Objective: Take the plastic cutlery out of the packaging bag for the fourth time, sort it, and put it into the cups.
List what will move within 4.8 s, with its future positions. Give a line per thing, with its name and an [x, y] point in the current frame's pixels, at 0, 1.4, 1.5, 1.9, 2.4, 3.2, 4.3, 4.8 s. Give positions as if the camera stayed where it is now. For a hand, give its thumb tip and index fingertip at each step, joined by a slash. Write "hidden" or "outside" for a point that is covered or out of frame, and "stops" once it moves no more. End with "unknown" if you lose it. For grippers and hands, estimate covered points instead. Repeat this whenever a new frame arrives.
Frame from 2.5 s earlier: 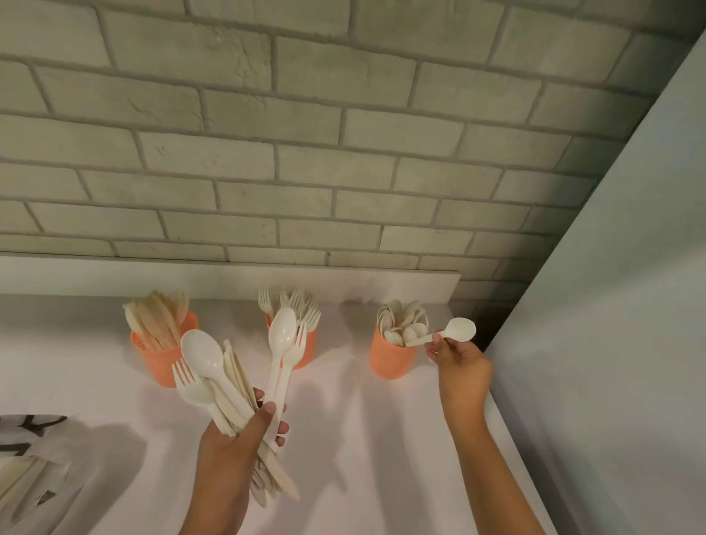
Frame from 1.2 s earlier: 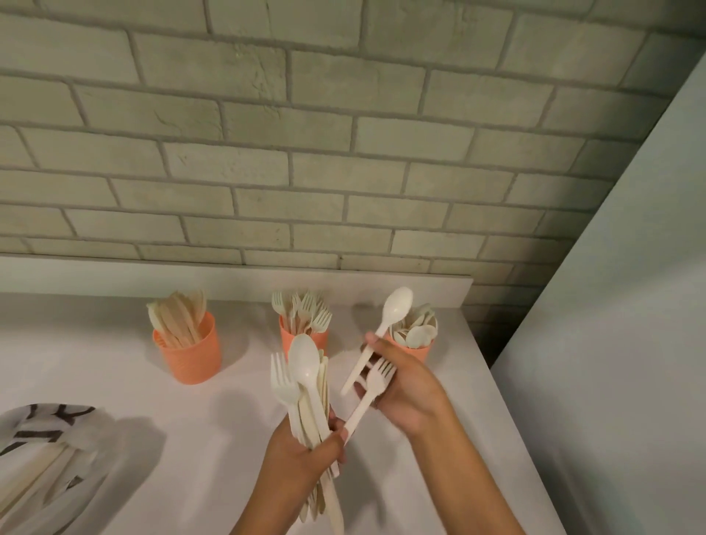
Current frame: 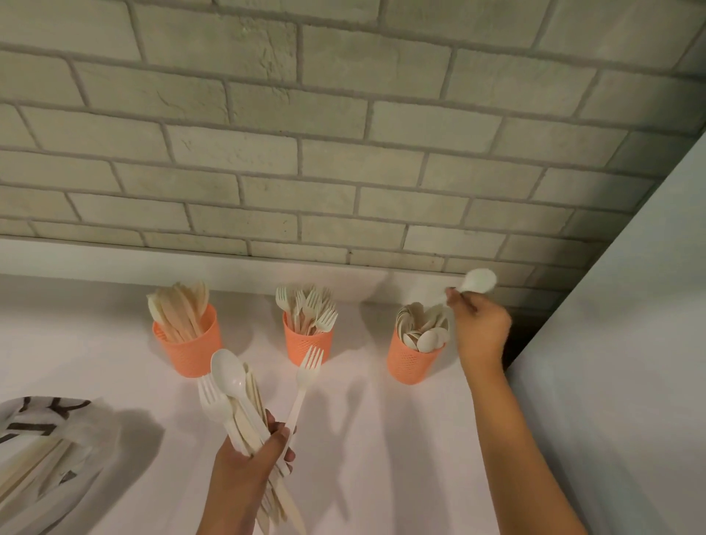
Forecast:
large bunch of plastic cutlery: [254, 436] [264, 428] [263, 426] [261, 423] [253, 449] [113, 420] [231, 405] [241, 408]
white plastic spoon: [463, 290] [434, 300] [436, 300] [423, 308] hidden hidden hidden hidden
white plastic fork: [301, 392] [314, 390] [313, 389] [311, 384] [318, 389] hidden hidden hidden
white plastic spoon: [239, 394] [251, 390] [250, 389] [247, 386] [239, 396] [132, 364] [468, 310] [424, 313]
white plastic fork: [225, 417] [238, 414] [237, 413] [234, 410] [222, 421] [107, 391] [220, 377] [231, 374]
left hand: [285, 429]/[279, 427] [295, 429]/[287, 427] [295, 429]/[287, 427] [293, 422]/[286, 418] [294, 425]/[290, 430] [134, 422]/[155, 405] [263, 388]/[257, 399] [274, 385]/[271, 393]
right hand: [450, 293]/[447, 301] [421, 304]/[430, 317] [423, 305]/[433, 320] [417, 318]/[436, 297] [306, 405]/[305, 421] [166, 373]/[169, 394] [458, 314]/[463, 314] [413, 318]/[433, 309]

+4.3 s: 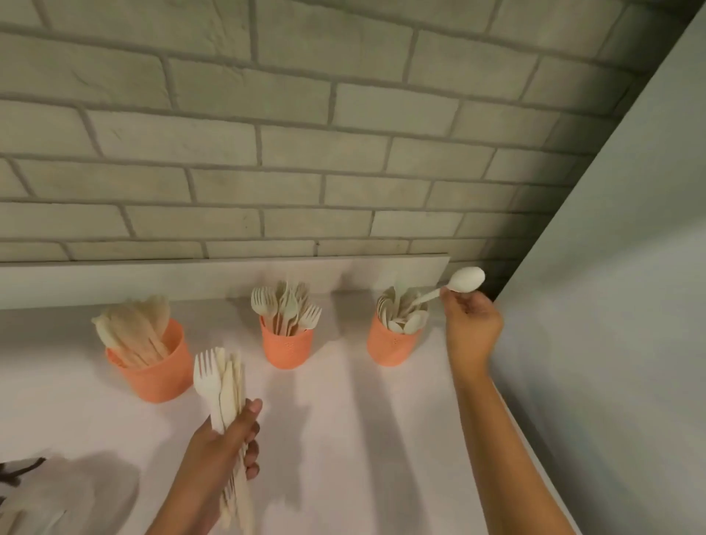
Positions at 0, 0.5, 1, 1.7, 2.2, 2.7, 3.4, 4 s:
large bunch of plastic cutlery: [232, 425] [244, 425] [195, 471] [39, 495] [45, 509] [33, 452] [96, 434] [87, 444]
white plastic spoon: [449, 288] [406, 296] [395, 296] stops
white plastic fork: [213, 397] [226, 391] [186, 430] outside outside [17, 462] [105, 449] [294, 315]
left hand: [262, 399]/[259, 412] [276, 394]/[273, 403] [230, 462]/[239, 434] [63, 461]/[100, 428] [93, 472]/[74, 440] [79, 473]/[78, 486] [84, 484]/[73, 458] [107, 446]/[138, 427]
right hand: [441, 293]/[444, 292] [397, 302]/[412, 290] [211, 429]/[217, 451] outside [179, 474]/[113, 487] [72, 476]/[109, 450] [77, 481]/[62, 489] [289, 329]/[284, 338]

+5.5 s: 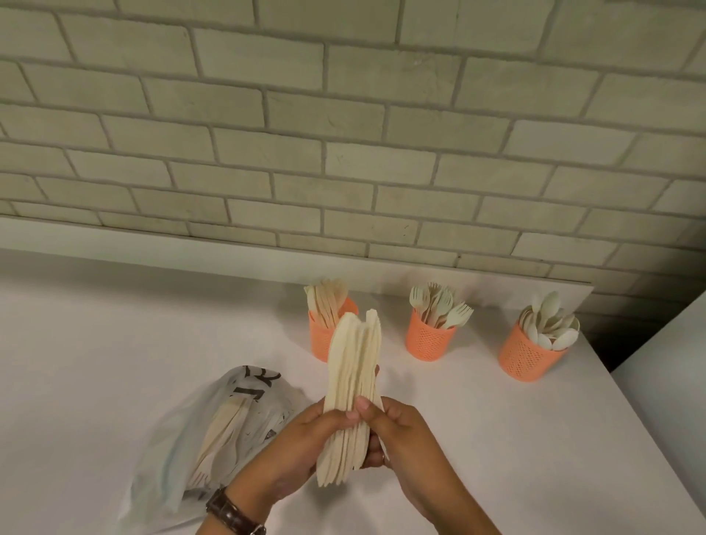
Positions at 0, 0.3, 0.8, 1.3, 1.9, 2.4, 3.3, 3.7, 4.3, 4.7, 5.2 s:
large bunch of plastic cutlery: [351, 397] [345, 382] [343, 373] [282, 372] [240, 359] [265, 351] [384, 381] [362, 373] [329, 385] [307, 341] [282, 302]
few plastic knives: hidden [382, 355] [405, 360] [395, 360] [354, 267] [321, 302] hidden hidden hidden hidden hidden
few plastic knives: hidden hidden hidden hidden hidden hidden hidden [401, 370] [348, 369] [341, 328] [353, 293]
left hand: [373, 416]/[378, 385] [368, 390]/[367, 362] [365, 385]/[376, 371] [297, 365]/[309, 369] [259, 351]/[269, 357] [283, 349]/[297, 344] [402, 382]/[419, 384] [386, 374]/[396, 377] [337, 392]/[344, 378] [321, 350]/[327, 339] [303, 307]/[310, 299]
right hand: [357, 396]/[338, 409] [362, 388]/[349, 375] [365, 385]/[359, 376] [381, 376]/[375, 400] [336, 287]/[337, 294] [333, 315]/[341, 316] [370, 422]/[359, 407] [380, 402]/[365, 390] [331, 410]/[332, 419] [320, 366]/[315, 358] [337, 315]/[333, 312]

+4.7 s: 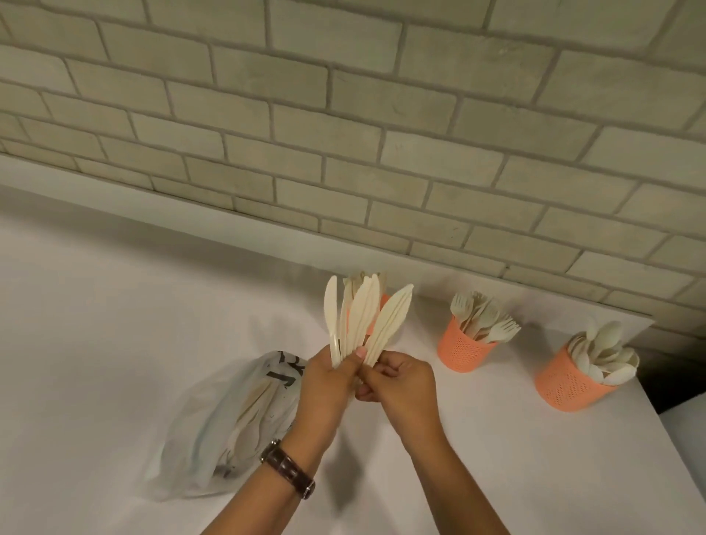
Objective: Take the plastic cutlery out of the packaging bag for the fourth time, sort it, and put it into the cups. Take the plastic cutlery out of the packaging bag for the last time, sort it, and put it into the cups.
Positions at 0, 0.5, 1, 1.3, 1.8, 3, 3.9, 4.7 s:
translucent plastic bag: [229, 426] [229, 426] [229, 426] [229, 426] [229, 426] [271, 416] [259, 417] [255, 420]
large bunch of plastic cutlery: [349, 336] [326, 292] [323, 267] [361, 265] [353, 282] hidden hidden hidden
few plastic knives: [384, 329] [398, 293] [372, 297] hidden hidden hidden hidden hidden
left hand: [361, 348]/[369, 338] [346, 300]/[354, 293] [331, 274]/[334, 276] [378, 261]/[377, 273] [362, 282]/[355, 281] [237, 437]/[245, 417] [189, 411]/[180, 403] [220, 461]/[228, 369]
right hand: [358, 364]/[355, 355] [379, 313]/[375, 309] [382, 318]/[395, 303] [392, 325]/[400, 307] [422, 362]/[422, 352] [301, 413]/[329, 408] [330, 374]/[321, 372] [295, 432]/[291, 366]

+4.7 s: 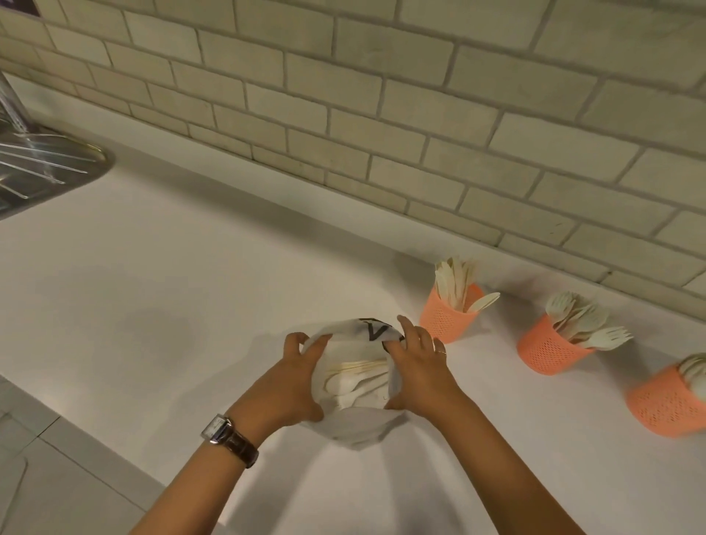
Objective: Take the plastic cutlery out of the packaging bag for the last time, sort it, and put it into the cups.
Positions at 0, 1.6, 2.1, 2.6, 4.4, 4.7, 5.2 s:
translucent plastic bag: [355, 382] hidden [347, 363] [352, 372] stops
small bunch of plastic cutlery: [357, 383] [362, 366] [395, 375] [536, 386] outside outside outside
white plastic spoon: hidden hidden hidden [548, 418] outside outside outside
white plastic fork: hidden hidden hidden [516, 365] hidden outside outside
right hand: [382, 401]/[381, 339] [344, 378]/[340, 362] [388, 381]/[389, 383] [504, 385]/[493, 400] outside outside outside

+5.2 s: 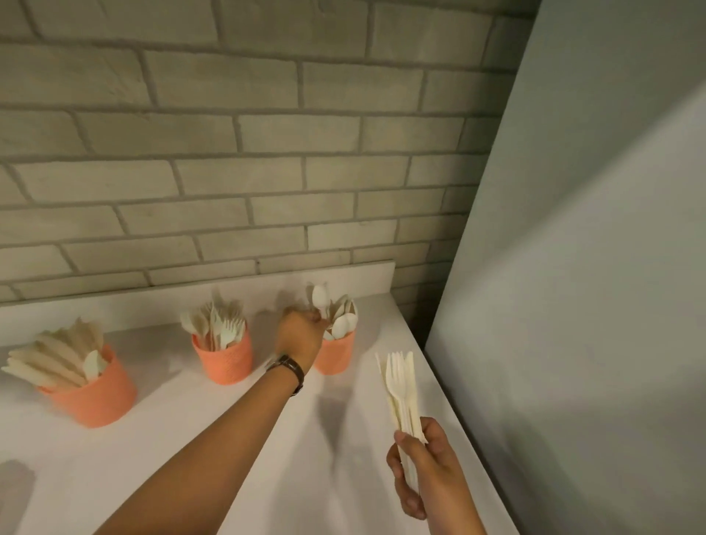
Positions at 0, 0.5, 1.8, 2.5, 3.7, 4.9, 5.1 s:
small bunch of plastic cutlery: [404, 410] [363, 385] [292, 369] [214, 426] outside outside outside
white plastic fork: [400, 397] [359, 373] [198, 332] hidden hidden hidden hidden
left hand: [327, 318]/[325, 332] [326, 383]/[323, 378] [207, 341]/[205, 338] [215, 445]/[234, 437] [20, 504]/[41, 495] [4, 393]/outside outside
right hand: [396, 434]/[395, 434] [351, 406]/[352, 402] [282, 389]/[271, 392] [200, 460]/[216, 451] outside outside/[24, 501] outside

